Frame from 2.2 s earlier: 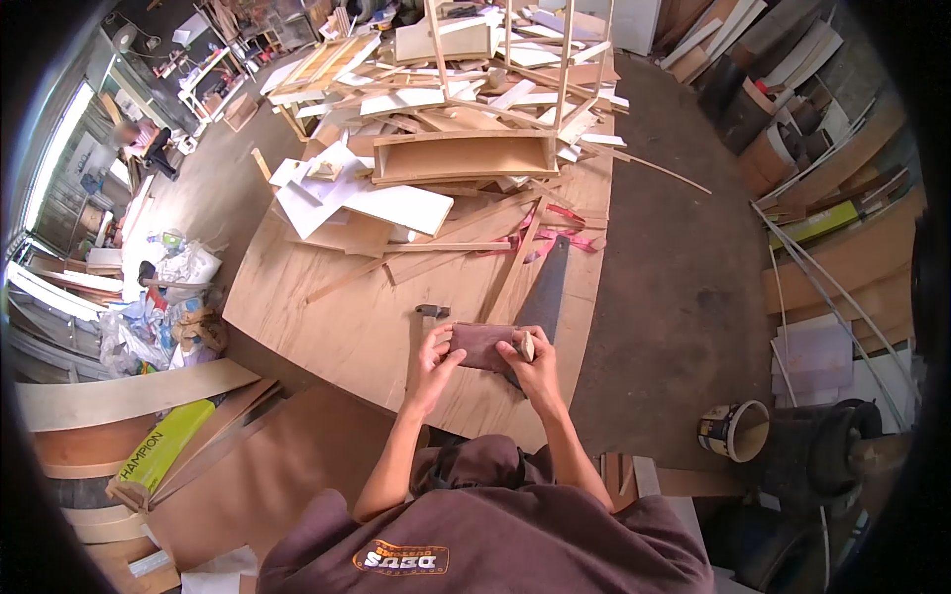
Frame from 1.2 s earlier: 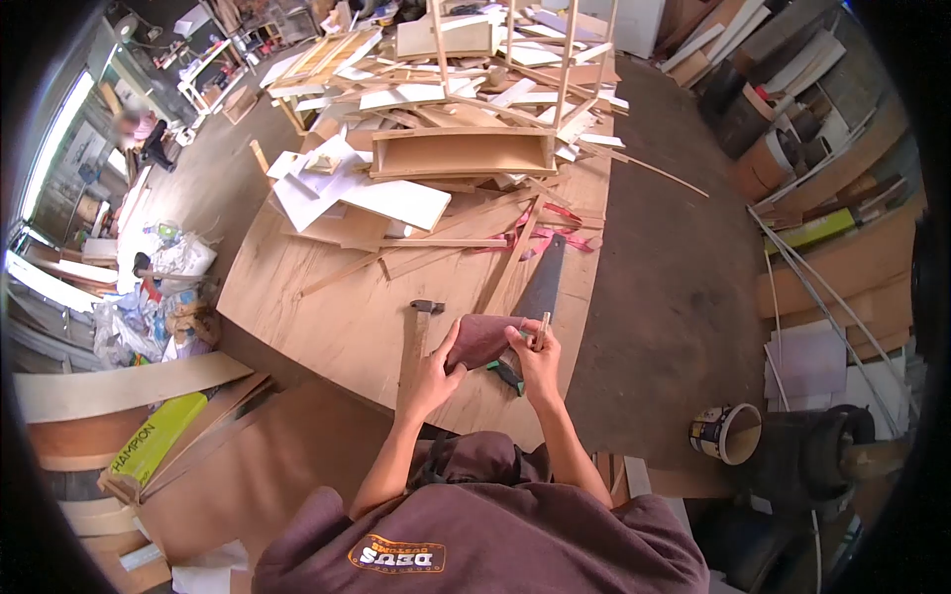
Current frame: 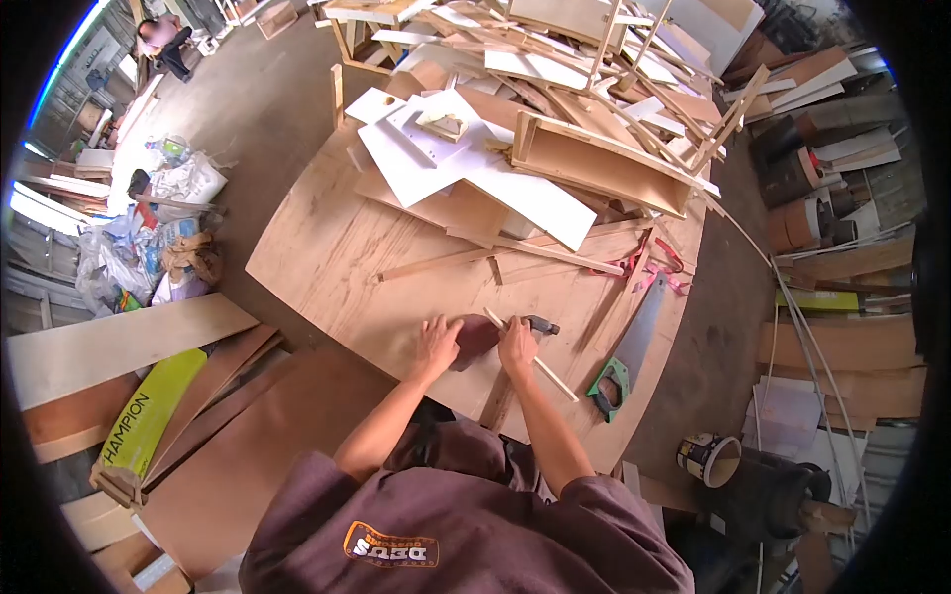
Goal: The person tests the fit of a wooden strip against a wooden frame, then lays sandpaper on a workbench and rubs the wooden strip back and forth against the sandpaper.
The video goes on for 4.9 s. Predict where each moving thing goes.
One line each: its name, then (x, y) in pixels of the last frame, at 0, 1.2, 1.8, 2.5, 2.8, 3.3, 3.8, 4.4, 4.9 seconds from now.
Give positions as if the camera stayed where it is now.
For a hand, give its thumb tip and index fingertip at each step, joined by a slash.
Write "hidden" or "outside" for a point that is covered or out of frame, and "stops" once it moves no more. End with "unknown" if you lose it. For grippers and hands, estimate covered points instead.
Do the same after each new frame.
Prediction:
thin pointed wooden strip: (533, 358) (537, 381) (524, 404) (537, 389) (537, 388) (543, 379) (536, 385) (543, 378) (525, 405)
left hand: (452, 343)/(455, 321) (479, 345)/(486, 324) stops
right hand: (501, 332)/(509, 326) (501, 346)/(498, 321) (494, 358)/(495, 337) (501, 356)/(499, 335) (502, 354)/(498, 335) (506, 353)/(497, 330) (500, 355)/(494, 338) (501, 350)/(491, 331) (492, 367)/(483, 344)

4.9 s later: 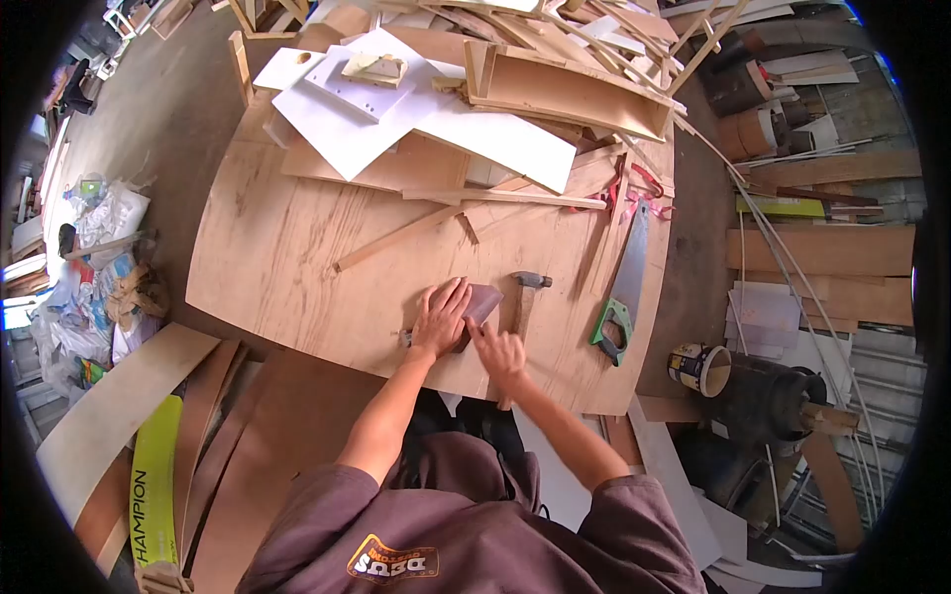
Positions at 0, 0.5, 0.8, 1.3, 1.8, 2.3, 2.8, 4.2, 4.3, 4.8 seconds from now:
thin pointed wooden strip: (533, 371) (534, 362) (533, 364) (549, 339) (530, 367) (543, 353) (531, 368) (549, 356) (548, 355) (523, 385)
right hand: (488, 337)/(472, 314) (492, 326)/(483, 304) (491, 326)/(487, 305) (498, 317)/(489, 297) (483, 338)/(468, 316) (500, 316)/(493, 290) (489, 334)/(480, 311) (497, 332)/(486, 310) (503, 324)/(494, 302) (483, 348)/(472, 324)

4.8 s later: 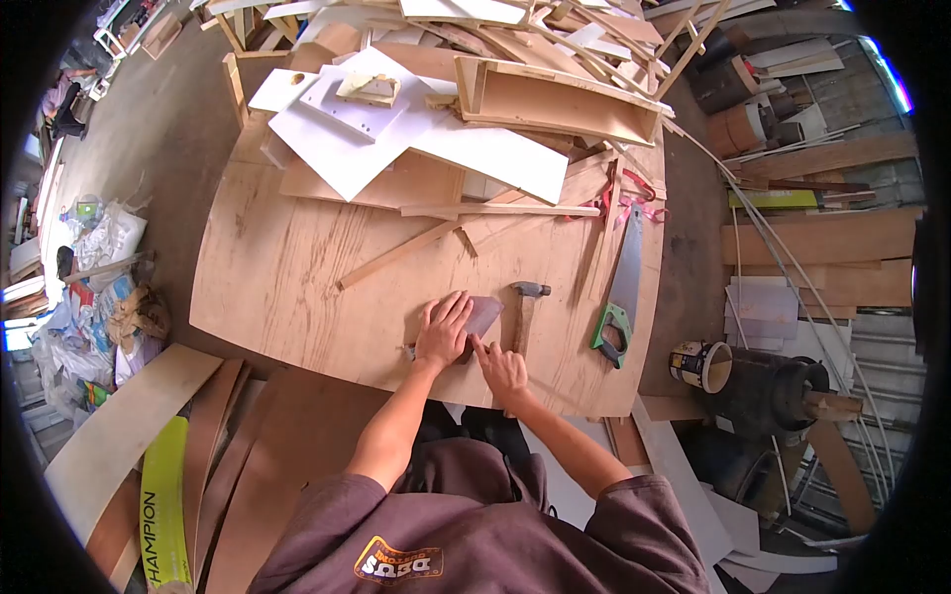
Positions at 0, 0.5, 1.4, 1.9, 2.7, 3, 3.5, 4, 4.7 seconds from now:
brown sandpaper sheet: (475, 322) (475, 324) (474, 323) (474, 325) (474, 325) (472, 325) (474, 323) (472, 327) (498, 358)
thin pointed wooden strip: (528, 392) (544, 371) (533, 386) (555, 363) (543, 368) (540, 368) (547, 358) (525, 348) (591, 350)
left hand: (462, 328)/(469, 300) (462, 327)/(469, 299) (464, 326)/(470, 301) (462, 328)/(469, 300) (460, 328)/(468, 301) (460, 328)/(469, 300) (461, 328)/(469, 299) (461, 327)/(470, 300) (576, 364)/(575, 328)
right hand: (487, 358)/(474, 336) (498, 336)/(495, 314) (489, 361)/(477, 340) (509, 332)/(501, 312) (501, 336)/(491, 312) (496, 334)/(484, 312) (496, 340)/(482, 319) (503, 330)/(506, 302) (596, 354)/(574, 331)

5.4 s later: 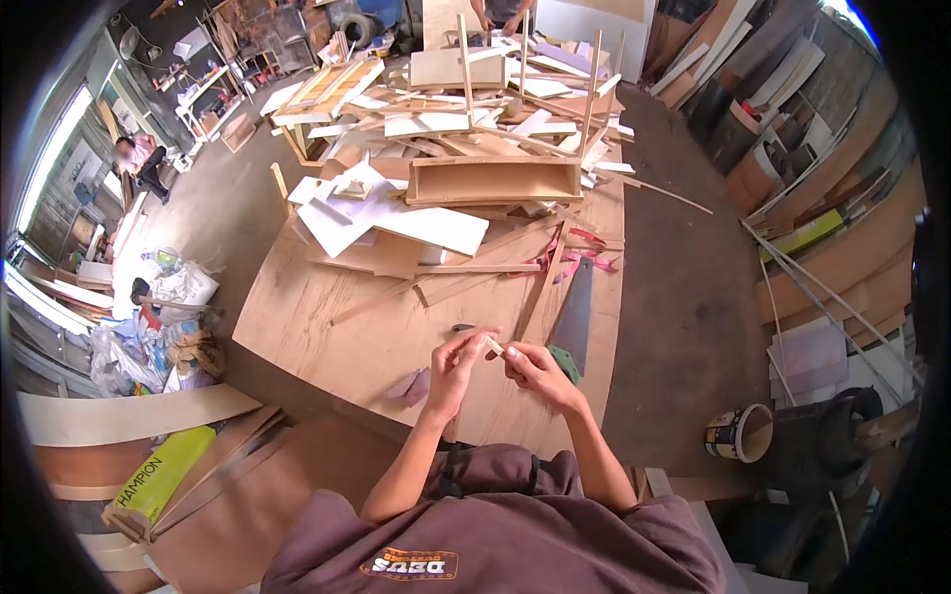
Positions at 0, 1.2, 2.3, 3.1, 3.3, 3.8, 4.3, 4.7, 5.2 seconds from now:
brown sandpaper sheet: (410, 388) (410, 388) (410, 388) (411, 356) (406, 351) (397, 348) (389, 348) stops
thin pointed wooden strip: (513, 358) (577, 337) (544, 371) (436, 353) (437, 340) (436, 356) (430, 369) (421, 373) (446, 385)
left hand: (484, 340)/(493, 333) (495, 316)/(496, 305) (472, 340)/(474, 329) (417, 364)/(408, 350) (405, 349)/(400, 336) (395, 350)/(378, 331) (387, 348)/(379, 343) (386, 350)/(374, 348) (385, 357)/(362, 341)
right hand: (509, 350)/(495, 363) (558, 349)/(561, 326) (512, 367)/(499, 342) (430, 357)/(435, 343) (420, 348)/(433, 328) (408, 357)/(430, 353) (402, 354)/(412, 349) (403, 351)/(413, 342) (421, 361)/(430, 352)

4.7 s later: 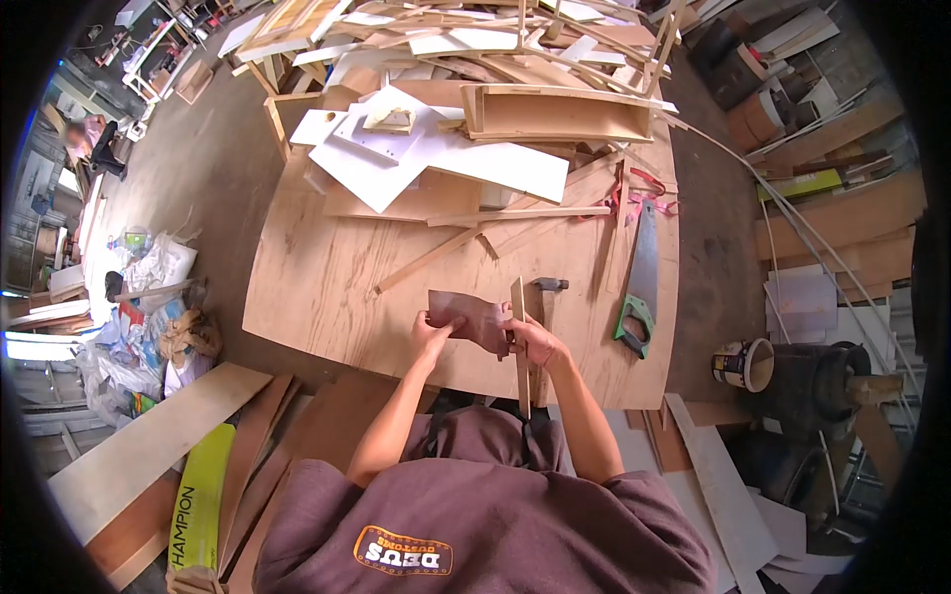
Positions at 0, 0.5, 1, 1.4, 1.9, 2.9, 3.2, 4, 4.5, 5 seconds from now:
thin pointed wooden strip: (522, 345) (534, 348) (536, 343) (533, 352) (519, 347) (523, 379) (521, 357) (491, 350) (449, 367) (436, 376)
left hand: (462, 318)/(440, 315) (455, 324)/(425, 309) (467, 333)/(460, 315) (474, 342)/(451, 308) (468, 342)/(444, 305) (484, 344)/(501, 323) (483, 330)/(485, 302) (468, 302)/(478, 281) (461, 304)/(476, 287) unknown
right hand: (499, 323)/(502, 309) (500, 324)/(510, 313) (502, 325)/(512, 311) (490, 340)/(498, 323) (473, 332)/(471, 320) (519, 345)/(508, 328) (528, 330)/(522, 315) (474, 311)/(479, 299) (465, 311)/(470, 308) (461, 322)/(464, 322)

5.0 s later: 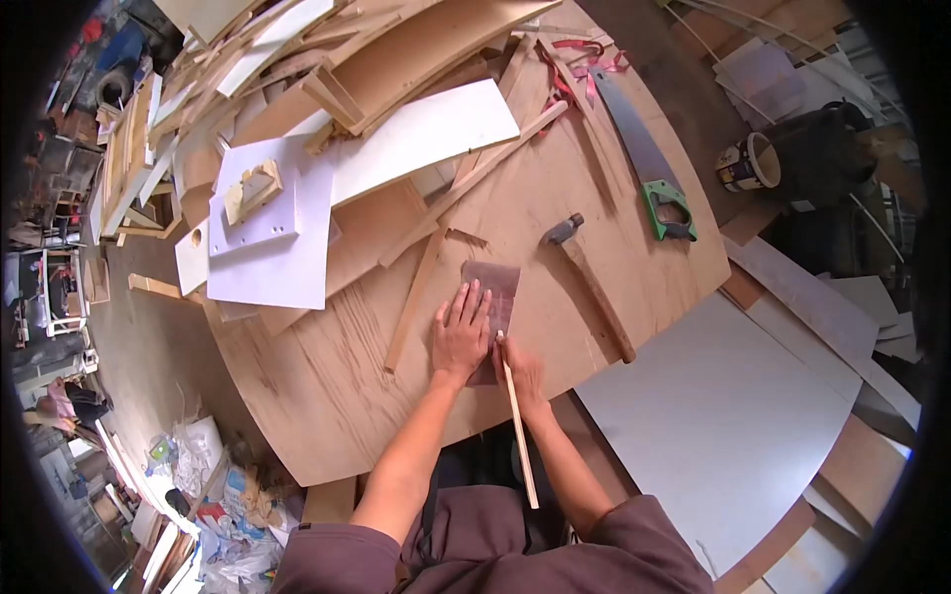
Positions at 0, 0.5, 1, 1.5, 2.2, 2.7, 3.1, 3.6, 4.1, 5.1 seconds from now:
thin pointed wooden strip: (516, 416) (506, 380) (494, 401) (504, 421) (518, 394) (512, 400) (498, 401) (503, 417) (503, 437) (506, 396)
right hand: (497, 341)/(502, 339) (495, 315)/(499, 316) (493, 335)/(497, 334) (500, 352)/(502, 346) (495, 324)/(499, 315) (503, 334)/(510, 328) (499, 337)/(503, 333) (495, 353)/(498, 350) (490, 371)/(492, 366) (492, 330)/(494, 331)

